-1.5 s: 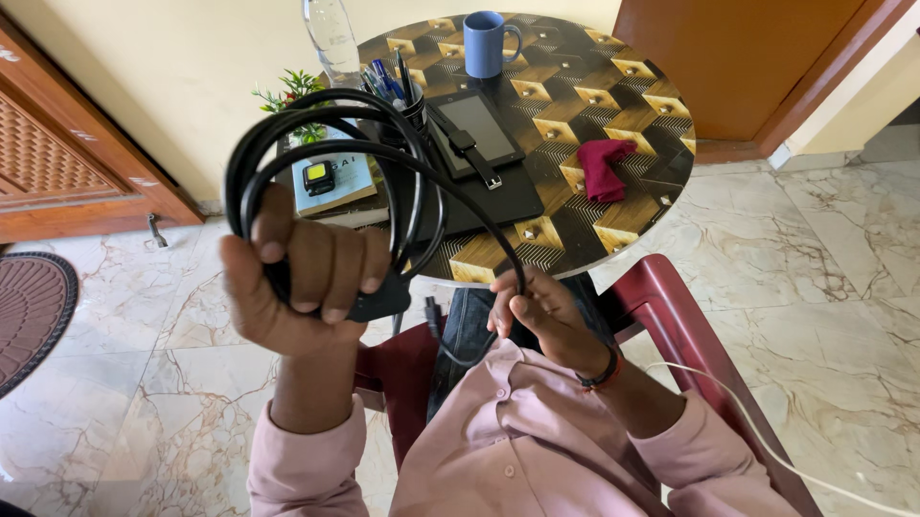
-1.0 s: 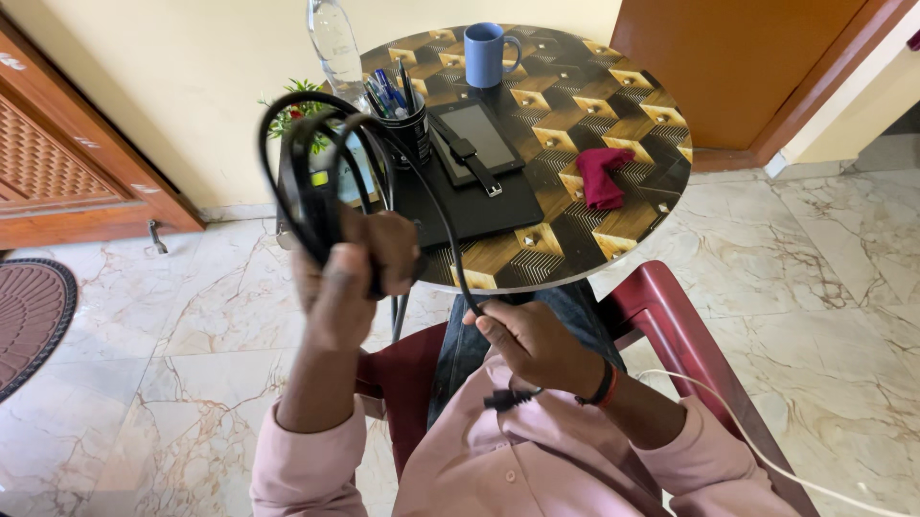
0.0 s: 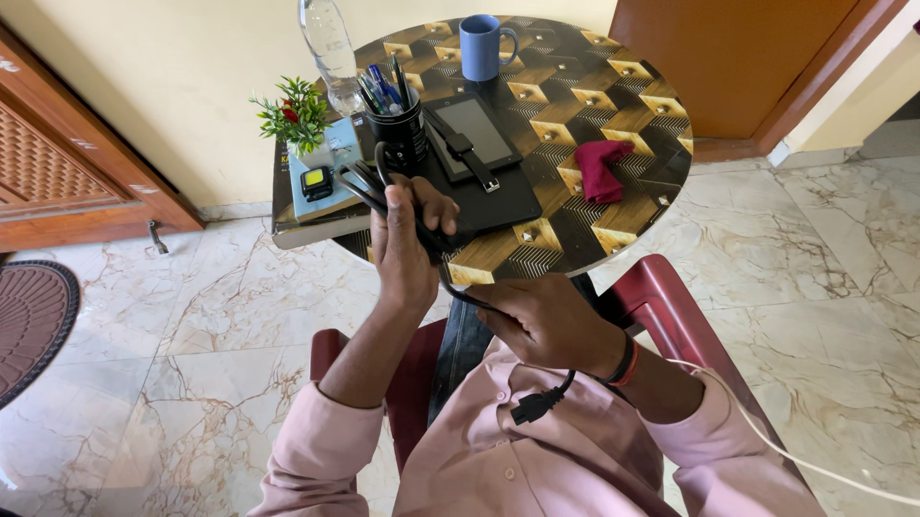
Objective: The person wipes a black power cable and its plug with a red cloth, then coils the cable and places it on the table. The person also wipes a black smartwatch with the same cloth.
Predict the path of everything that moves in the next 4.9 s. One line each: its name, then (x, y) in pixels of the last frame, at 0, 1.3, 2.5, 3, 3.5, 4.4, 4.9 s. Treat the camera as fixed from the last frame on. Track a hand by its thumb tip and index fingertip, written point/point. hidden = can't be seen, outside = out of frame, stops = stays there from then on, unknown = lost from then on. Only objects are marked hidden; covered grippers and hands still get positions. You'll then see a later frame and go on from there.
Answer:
black power cable: (405, 218) (432, 237) (436, 231) (435, 227) (439, 240) (436, 240) (454, 243)
left hand: (392, 191)/(413, 205) (407, 198)/(426, 217) (461, 203)/(446, 202) (486, 211)/(461, 196) (486, 213)/(471, 192) (485, 224)/(479, 202) (517, 281)/(518, 266)
right hand: (482, 317)/(465, 289) (470, 314)/(475, 302) (496, 272)/(507, 259) (505, 265)/(515, 252) (516, 266)/(523, 255) (528, 295)/(539, 277) (533, 313)/(538, 289)

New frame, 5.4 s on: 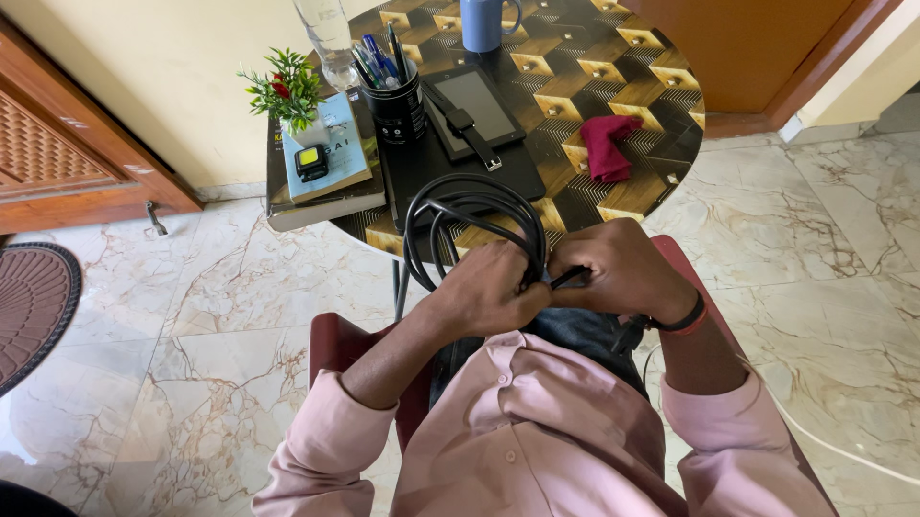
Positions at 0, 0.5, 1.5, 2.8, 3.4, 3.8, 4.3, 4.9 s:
black power cable: (473, 234) (477, 243) (508, 245) (513, 240) (526, 249) (511, 250) (525, 242) (520, 243)
left hand: (543, 290)/(528, 278) (522, 327)/(518, 298) (523, 255)/(501, 236) (488, 192)/(498, 191) (518, 206)/(518, 219) (480, 183)/(512, 195) (521, 217)/(521, 194) (528, 221)/(527, 190)
right hand: (545, 298)/(558, 275) (571, 291)/(547, 261) (549, 243)/(535, 206) (537, 261)/(535, 183) (550, 228)/(554, 189) (524, 238)/(533, 212) (570, 193)/(559, 201) (538, 218)/(539, 166)

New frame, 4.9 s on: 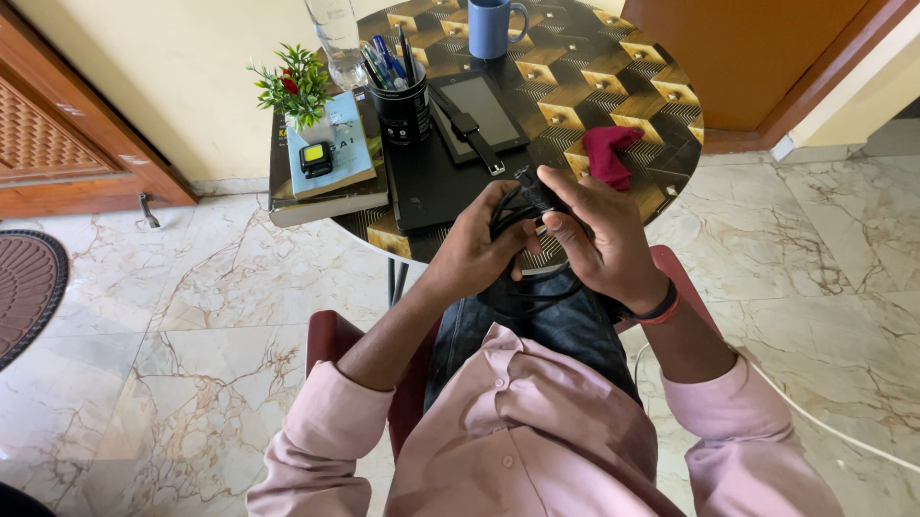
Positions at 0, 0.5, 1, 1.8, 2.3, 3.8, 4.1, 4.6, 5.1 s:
black power cable: (525, 247) (528, 255) (543, 257) (522, 259) (526, 262) (522, 254) (524, 262) (524, 226) (545, 248)
left hand: (533, 226)/(531, 196) (531, 230)/(536, 203) (538, 233)/(543, 199) (521, 243)/(512, 198) (526, 249)/(528, 210) (490, 204)/(488, 166) (499, 204)/(492, 174) (507, 222)/(480, 144) (527, 254)/(529, 215)
right hand: (544, 222)/(546, 172) (546, 223)/(533, 199) (554, 196)/(546, 193) (526, 204)/(536, 202) (524, 213)/(532, 214) (538, 216)/(538, 203) (542, 230)/(537, 214) (546, 191)/(542, 163) (630, 168)/(618, 127)

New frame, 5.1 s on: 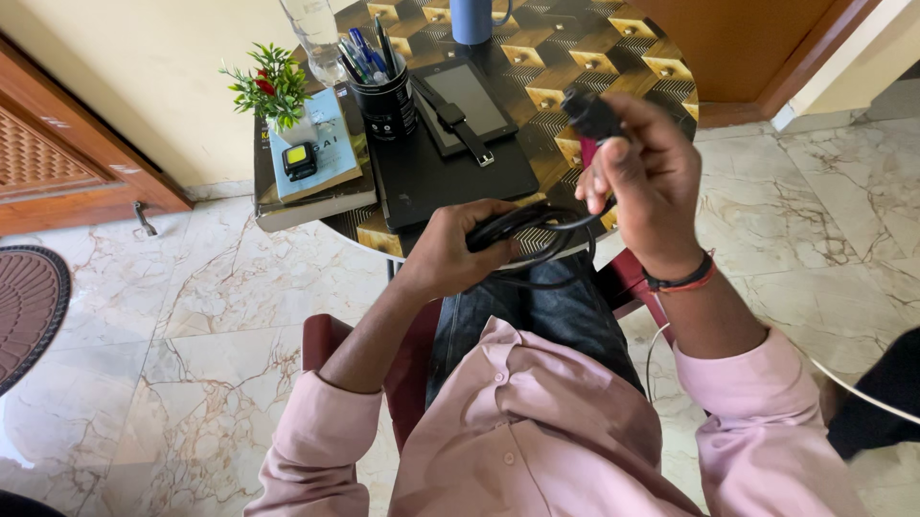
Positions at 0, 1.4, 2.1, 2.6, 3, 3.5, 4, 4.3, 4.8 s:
black power cable: (532, 238) (510, 191) (503, 213) (497, 219) (466, 211) (472, 221) (470, 208) (470, 213) (490, 236)
left hand: (514, 245)/(515, 204) (534, 248)/(548, 201) (535, 313)/(529, 253) (537, 321)/(533, 302) (521, 304)/(515, 246) (526, 305)/(522, 237) (523, 268)/(510, 220) (523, 275)/(513, 231) (509, 278)/(519, 237)
right hand: (613, 151)/(600, 108) (563, 240)/(555, 196) (564, 225)/(559, 228) (541, 215)/(532, 202) (569, 267)/(543, 221) (514, 252)/(522, 234) (506, 234)/(518, 224) (521, 243)/(521, 222) (516, 252)/(538, 226)

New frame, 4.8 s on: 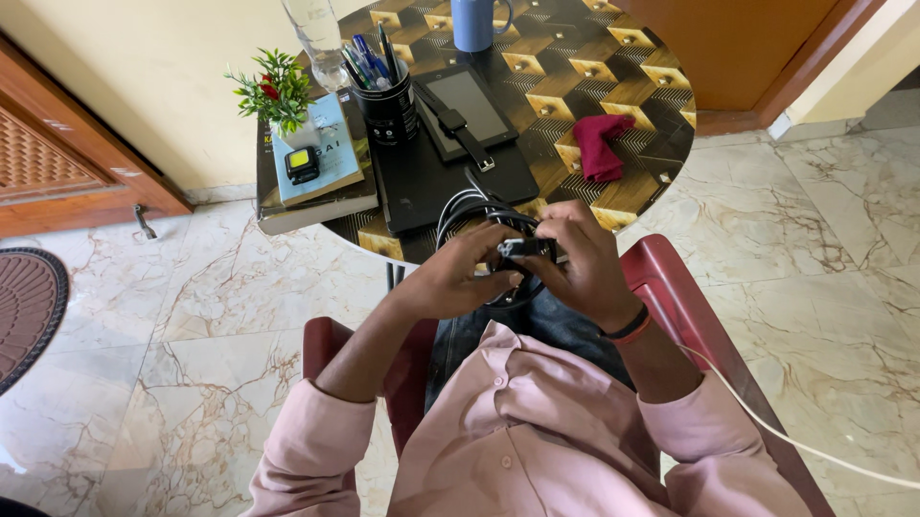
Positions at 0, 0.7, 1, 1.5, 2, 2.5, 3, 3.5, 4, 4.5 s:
black power cable: (492, 241) (491, 235) (486, 233) (481, 231) (487, 214) (551, 213) (555, 177) (564, 117) (546, 104) (567, 73)
left hand: (510, 282)/(520, 242) (515, 259)/(515, 208) (514, 261)/(517, 214) (503, 254)/(501, 201) (530, 251)/(519, 183) (529, 278)/(509, 170) (520, 183)/(517, 168) (542, 142)/(539, 111) (528, 79)/(529, 91) (555, 47)/(546, 54)
right hand: (517, 257)/(539, 231) (556, 209)/(550, 180) (536, 209)/(528, 178) (527, 243)/(537, 177) (527, 245)/(519, 198) (583, 217)/(569, 169) (599, 145)/(604, 100) (589, 120)/(617, 82) (570, 145)/(555, 85) (599, 97)/(583, 79)

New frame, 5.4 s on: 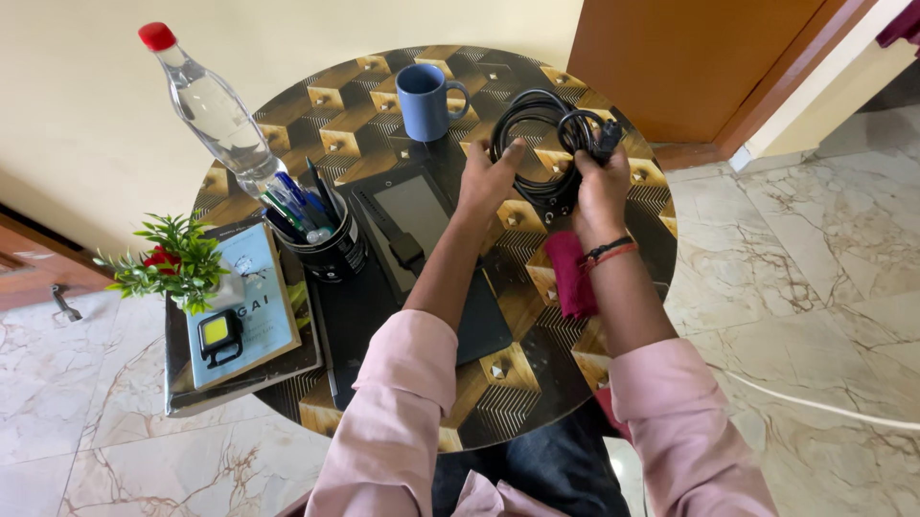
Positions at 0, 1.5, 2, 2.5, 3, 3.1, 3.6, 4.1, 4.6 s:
black power cable: (546, 144) (537, 107) (531, 99) (538, 100) (538, 112) (540, 111) (529, 100) (567, 113) (567, 113)
left hand: (521, 140)/(496, 142) (394, 398)/(420, 390) (419, 396)/(424, 388) (444, 411)/(430, 402) (444, 408)/(431, 398) (441, 409)/(431, 397) (433, 412)/(431, 397) (437, 412)/(437, 401) (454, 445)/(454, 430)
right hand: (578, 153)/(589, 133) (532, 143)/(535, 121) (560, 132)/(550, 99) (529, 122)/(531, 124) (570, 133)/(560, 111) (553, 146)/(551, 123) (541, 153)/(536, 132) (500, 192)/(503, 163) (436, 280)/(448, 239)

